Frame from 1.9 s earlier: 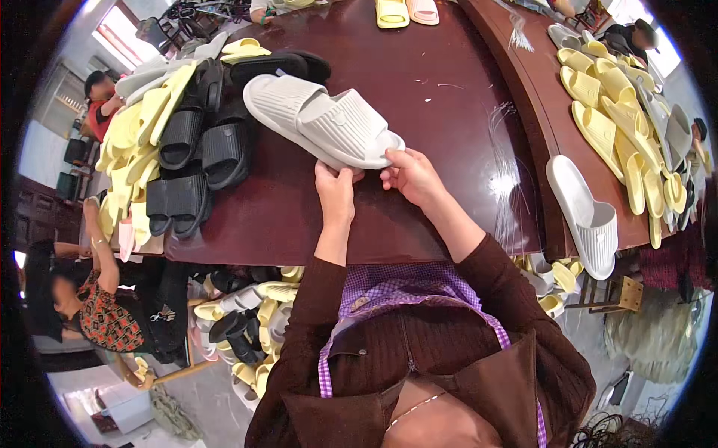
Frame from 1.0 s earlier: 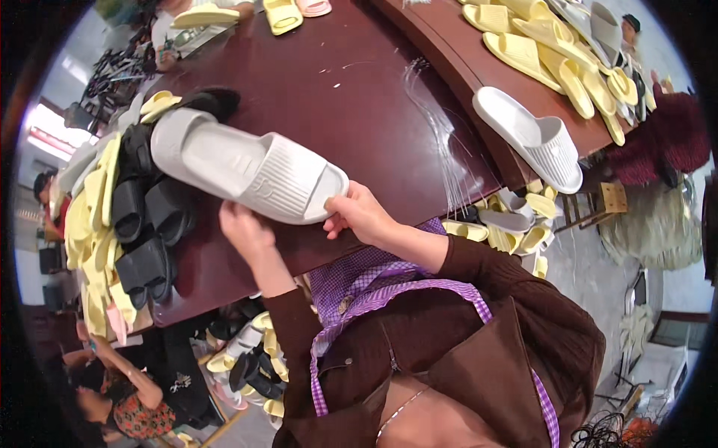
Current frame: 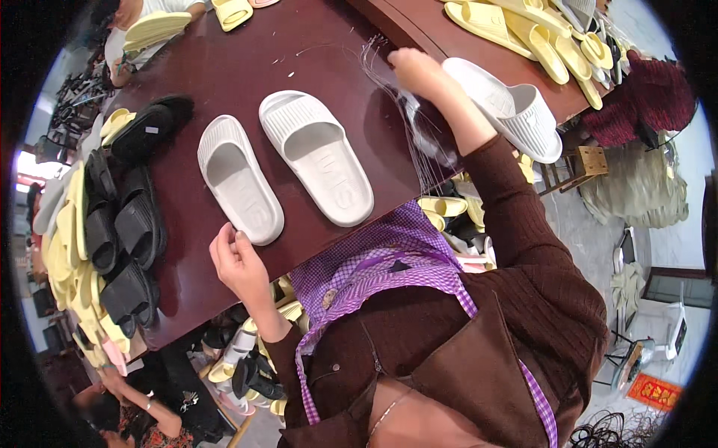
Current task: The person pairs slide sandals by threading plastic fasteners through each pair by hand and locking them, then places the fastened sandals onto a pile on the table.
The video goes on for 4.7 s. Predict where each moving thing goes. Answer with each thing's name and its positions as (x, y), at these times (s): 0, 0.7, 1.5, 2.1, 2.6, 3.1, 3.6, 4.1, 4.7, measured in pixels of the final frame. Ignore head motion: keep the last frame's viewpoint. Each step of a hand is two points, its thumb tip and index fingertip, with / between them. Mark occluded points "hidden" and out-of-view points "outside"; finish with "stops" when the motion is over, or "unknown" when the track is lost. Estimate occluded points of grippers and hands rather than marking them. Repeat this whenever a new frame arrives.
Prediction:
bunch of clear plastic fasteners: (413, 118) (413, 118) (397, 120) (385, 120) (383, 112) (370, 99) stops
clear plastic fastener: hidden hidden (397, 46) (522, 28) (497, 56) (339, 169) (329, 265) (339, 258) (341, 251)
left hand: (239, 234)/(229, 226) (366, 207)/(362, 189) (403, 110)/(409, 94) (390, 95)/(386, 89) (373, 79)/(371, 62) (326, 180)/(325, 167) (288, 279)/(310, 271) (297, 272)/(322, 267) (307, 272)/(328, 267)
right hand: (395, 69)/(392, 65) (404, 32)/(407, 31) (407, 44)/(407, 42) (528, 33)/(526, 28) (503, 65)/(505, 58) (362, 164)/(354, 154) (362, 246)/(344, 239) (377, 247)/(361, 238) (369, 238)/(355, 230)

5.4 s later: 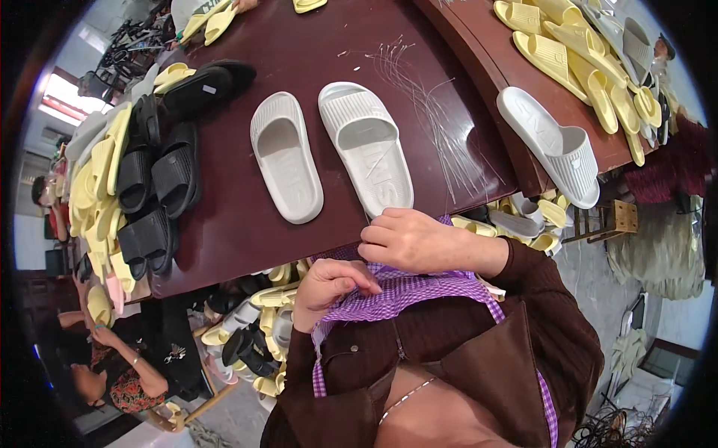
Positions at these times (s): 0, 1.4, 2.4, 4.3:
light grey ribbed slide sandal: (367, 148) (368, 148) (339, 163) (339, 163)
clear plastic fastener: (365, 258) (358, 149) (333, 167) (271, 102)
left hand: (351, 284)/(368, 285) (353, 164)/(367, 161) (305, 176)/(301, 186) (294, 124)/(297, 120)
right hand: (382, 258)/(379, 252) (349, 92)/(362, 83) (346, 73)/(350, 79) (264, 105)/(264, 103)

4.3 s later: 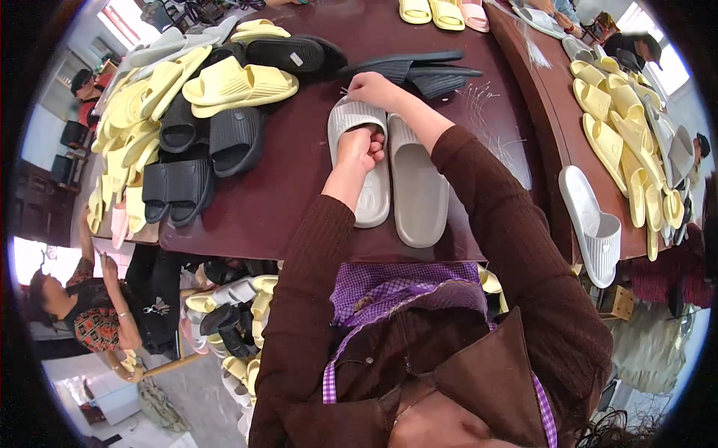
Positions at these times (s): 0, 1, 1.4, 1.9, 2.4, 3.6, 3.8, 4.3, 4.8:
light grey ribbed slide sandal: (418, 177) (418, 177) (418, 177) (418, 177) (418, 177) (418, 177) (429, 173) (534, 97) (603, 126)
light grey ribbed slide sandal: (363, 168) (363, 168) (363, 168) (363, 168) (363, 168) (363, 168) (383, 183) (481, 143) (573, 132)
clear plastic fastener: (350, 99) (374, 113) (370, 117) (370, 118) (370, 119) (373, 116) (376, 110) hidden hidden
left hand: (372, 129)/(376, 127) (373, 115)/(375, 111) (361, 112)/(365, 114) (366, 114)/(370, 115) (365, 114)/(369, 115) (322, 113)/(325, 111) (334, 117)/(331, 116) (321, 113)/(325, 112) (324, 117)/(327, 118)
right hand: (348, 99)/(347, 97) (389, 109)/(386, 108) (387, 118)/(385, 115) (385, 122)/(385, 119) (385, 122)/(384, 118) (398, 190)/(412, 184) (372, 179)/(396, 176) (468, 99)/(477, 89) (592, 114)/(590, 113)

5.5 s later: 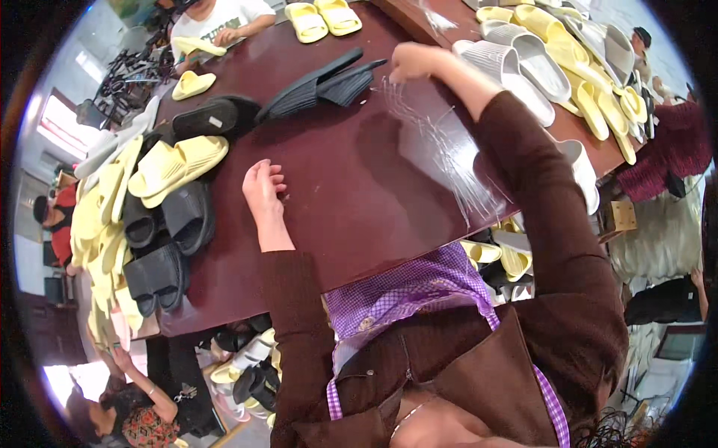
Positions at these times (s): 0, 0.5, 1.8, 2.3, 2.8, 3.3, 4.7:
black ribbed slide sandal: (342, 86) (338, 76) (378, 148) (358, 162) stops
black ribbed slide sandal: (303, 90) (298, 108) (272, 198) (321, 194) stops
bunch of clear plastic fasteners: (443, 151) (443, 151) (443, 151) (443, 151) (447, 166) (424, 150) (428, 158)
left hand: (265, 161)/(268, 160) (260, 154)/(262, 152) (205, 151)/(206, 146) (290, 197)/(280, 182) (413, 164)/(438, 138) (418, 144)/(451, 125) (460, 188)/(470, 191)
right hand: (397, 83)/(403, 74) (345, 62)/(358, 68) (346, 80)/(343, 75) (482, 242)/(466, 233) (478, 240)/(469, 231) (446, 178)/(448, 157) (439, 158)/(425, 168)

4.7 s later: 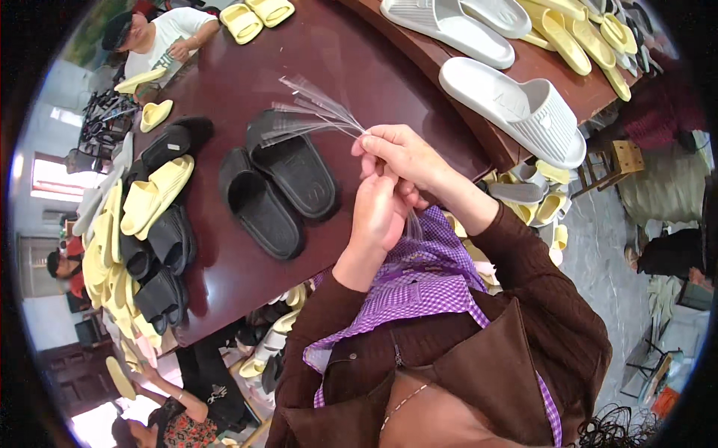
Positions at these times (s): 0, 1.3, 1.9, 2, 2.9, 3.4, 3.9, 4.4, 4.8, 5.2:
bunch of clear plastic fasteners: (365, 137) (395, 159) (390, 176) (391, 180) (386, 83) (362, 92) stops
clear plastic fastener: hidden hidden (301, 118) (298, 125) (168, 237) (324, 226) (330, 196) (314, 186) (313, 149) (282, 135)
left hand: (398, 163)/(411, 164) (350, 139)/(369, 141) (317, 128)/(328, 121) (300, 128)/(309, 122) (159, 240)/(160, 235) (272, 206)/(281, 196) (329, 234)/(335, 233) (303, 174)/(308, 175) (287, 137)/(289, 139) (286, 144)/(288, 147)
right hand: (365, 137)/(358, 150) (414, 172)/(413, 186) (411, 191)/(413, 202) (412, 194)/(415, 205) (369, 77)/(375, 74) (322, 148)/(314, 142) (302, 138)/(317, 144) (304, 134)/(318, 133) (280, 103)/(289, 102) (255, 127)/(261, 120)

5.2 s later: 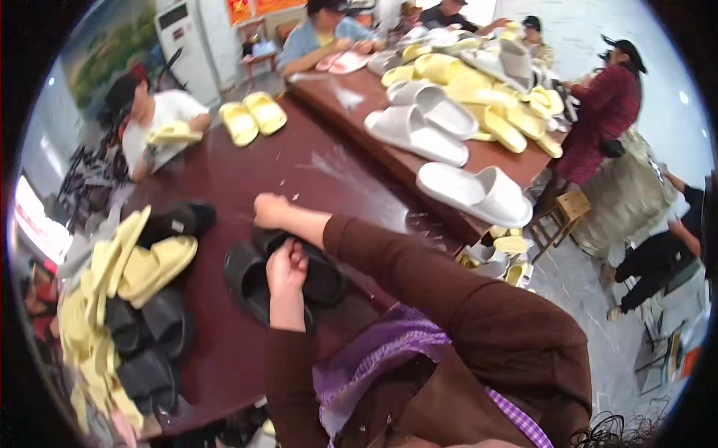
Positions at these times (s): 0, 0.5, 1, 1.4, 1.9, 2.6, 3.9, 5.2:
clear plastic fastener: (287, 228) (254, 208) (276, 260) (289, 289) (295, 286) (237, 226) (245, 218) (269, 237)
left hand: (290, 237)/(291, 240) (279, 264)/(280, 254) (259, 285)/(265, 284) (283, 297)/(292, 298) (276, 301)/(281, 304) (261, 262)/(266, 264) (255, 264)/(255, 260) (262, 242)/(267, 240)
right hand: (258, 219)/(262, 214) (266, 213)/(263, 211) (267, 212)/(266, 209) (267, 219)/(267, 215) (267, 224)/(270, 219) (242, 229)/(242, 230) (245, 215)/(245, 220) (279, 236)/(276, 235)

